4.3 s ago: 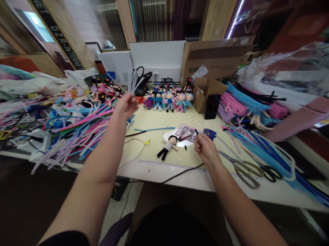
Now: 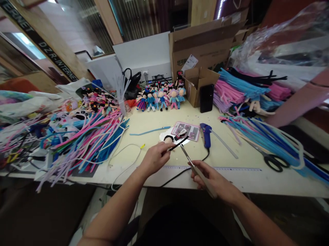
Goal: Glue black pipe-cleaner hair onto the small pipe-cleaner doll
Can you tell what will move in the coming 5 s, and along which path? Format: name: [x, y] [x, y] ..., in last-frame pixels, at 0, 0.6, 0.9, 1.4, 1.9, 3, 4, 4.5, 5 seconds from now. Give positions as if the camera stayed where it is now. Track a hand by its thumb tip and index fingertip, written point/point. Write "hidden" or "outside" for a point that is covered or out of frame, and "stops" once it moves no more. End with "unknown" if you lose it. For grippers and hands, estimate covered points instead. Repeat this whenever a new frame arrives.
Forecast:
large scissors with olive handles: [198, 171] [199, 172] [198, 173] [197, 175] [200, 176] [194, 160] [235, 160] [240, 159] [240, 159]
long black pipe cleaner: [178, 143] [180, 147] [179, 146] [178, 148] [179, 151] [163, 154] [132, 153] stops
left hand: [167, 152]/[176, 145] [171, 154]/[179, 148] [176, 153]/[178, 149] [175, 153]/[179, 149] [176, 154]/[179, 152] [161, 155]/[165, 154] [173, 141]/[171, 141] [177, 146]/[175, 147] [174, 142]/[172, 144]
right hand: [191, 176]/[189, 165] [194, 176]/[190, 167] [191, 179]/[189, 169] [191, 178]/[189, 169] [192, 175]/[191, 171] [192, 168]/[190, 164] [238, 169]/[237, 159] [179, 152]/[181, 157] [175, 146]/[173, 144]

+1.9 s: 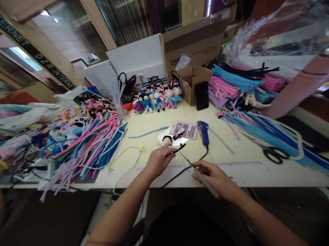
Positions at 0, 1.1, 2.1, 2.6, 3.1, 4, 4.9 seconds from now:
small pipe-cleaner doll with white shirt and black trousers: [167, 141] [167, 141] [167, 141] [167, 141] [167, 141] [163, 147] [164, 132]
large scissors with olive handles: [199, 174] [192, 159] [234, 156] [238, 152] stops
long black pipe cleaner: [177, 150] [163, 155] [132, 157] stops
short black pipe-cleaner hair piece: hidden hidden [171, 146] [175, 149] [170, 142] [172, 130] [173, 120]
left hand: [174, 154]/[178, 152] [160, 156]/[164, 155] [170, 141]/[169, 142] [174, 146]/[172, 147] [171, 142]/[170, 145] [166, 144]/[163, 137] [168, 134]/[166, 125]
right hand: [191, 174]/[190, 170] [191, 167]/[189, 163] [237, 164]/[236, 154] [177, 152]/[179, 156] [172, 146]/[170, 144] [175, 132]/[174, 132] [176, 122]/[175, 122]

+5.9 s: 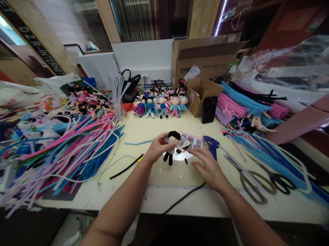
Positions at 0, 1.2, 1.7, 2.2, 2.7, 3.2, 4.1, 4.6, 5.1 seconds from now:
small pipe-cleaner doll with white shirt and black trousers: [171, 146] [173, 153] [173, 153] [174, 152] [173, 152] [174, 152] [166, 144] [165, 141] [165, 139]
blue hot glue gun: [211, 145] [211, 145] [211, 145] [211, 145] [211, 145] [211, 145] [211, 145] [211, 130] [196, 140]
left hand: [175, 146]/[174, 136] [180, 153]/[181, 142] [181, 153]/[182, 143] [179, 151]/[180, 141] [180, 152]/[180, 142] [180, 151]/[180, 142] [172, 143]/[170, 133] [170, 143]/[168, 132] [169, 141]/[168, 132]
right hand: [193, 158]/[188, 151] [186, 142]/[182, 145] [182, 141]/[180, 144] [189, 137]/[188, 140] [184, 144]/[183, 148] [185, 142]/[181, 143] [217, 156]/[221, 158] [205, 133]/[202, 133] [191, 141]/[188, 142]

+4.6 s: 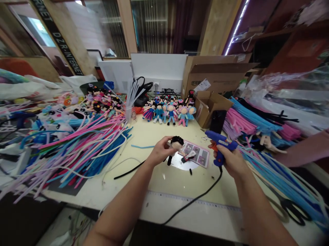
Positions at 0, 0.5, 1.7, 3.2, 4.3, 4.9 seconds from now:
blue hot glue gun: [221, 143] [208, 145] [208, 146] [208, 148] [206, 149] [209, 149]
right hand: [215, 145]/[211, 145] [201, 152]/[197, 152] [199, 152]/[196, 153] [199, 152]/[196, 156] [199, 152]/[197, 156] [204, 151]/[200, 150]

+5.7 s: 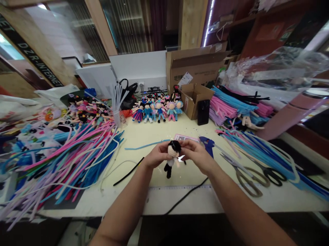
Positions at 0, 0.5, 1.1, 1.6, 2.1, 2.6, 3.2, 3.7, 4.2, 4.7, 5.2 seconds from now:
small pipe-cleaner doll with white shirt and black trousers: [172, 157] [166, 146] [169, 147] [169, 147] [170, 148] [171, 151] [171, 152] [172, 153] stops
short black pipe-cleaner hair piece: [180, 146] [178, 135] [177, 139] [177, 138] [178, 140] stops
left hand: [172, 157]/[178, 142] [170, 146]/[168, 135] [171, 147]/[170, 136] [171, 147]/[170, 136] [171, 149]/[171, 133] [173, 150]/[174, 137] [173, 151]/[174, 137] [173, 151]/[177, 139] [174, 150]/[174, 140] stops
right hand: [179, 149]/[181, 148] [181, 138]/[180, 137] [181, 139]/[178, 139] [181, 139]/[177, 139] [183, 142]/[176, 139] [183, 143]/[176, 140] [183, 145]/[180, 140] [183, 146]/[181, 140] [182, 144]/[180, 138] [180, 144]/[180, 139] [180, 143]/[180, 139]

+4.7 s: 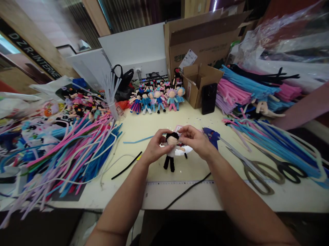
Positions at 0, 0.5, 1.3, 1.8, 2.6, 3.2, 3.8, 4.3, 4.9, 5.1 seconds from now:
small pipe-cleaner doll with white shirt and black trousers: [171, 150] [171, 150] [171, 150] [169, 148] [175, 144] [174, 146] [171, 149] [170, 144] [168, 146] [168, 148]
short black pipe-cleaner hair piece: [177, 137] [178, 136] [177, 136] [177, 138] [181, 131] [180, 132] [178, 133] [179, 132] [177, 135] [178, 137]
left hand: [174, 145]/[171, 134] [174, 146]/[171, 134] [174, 146]/[170, 134] [173, 147]/[167, 124] [134, 127]/[131, 121] [134, 141]/[132, 143] [162, 131]/[160, 133] [175, 144]/[172, 131] [172, 146]/[173, 136] [171, 147]/[174, 138]
right hand: [179, 140]/[179, 133] [179, 138]/[180, 133] [177, 139]/[181, 137] [181, 135]/[180, 131] [177, 137]/[178, 130] [175, 140]/[177, 131] [176, 141]/[174, 131] [175, 139]/[178, 128] [174, 143]/[175, 133] [172, 147]/[174, 134]

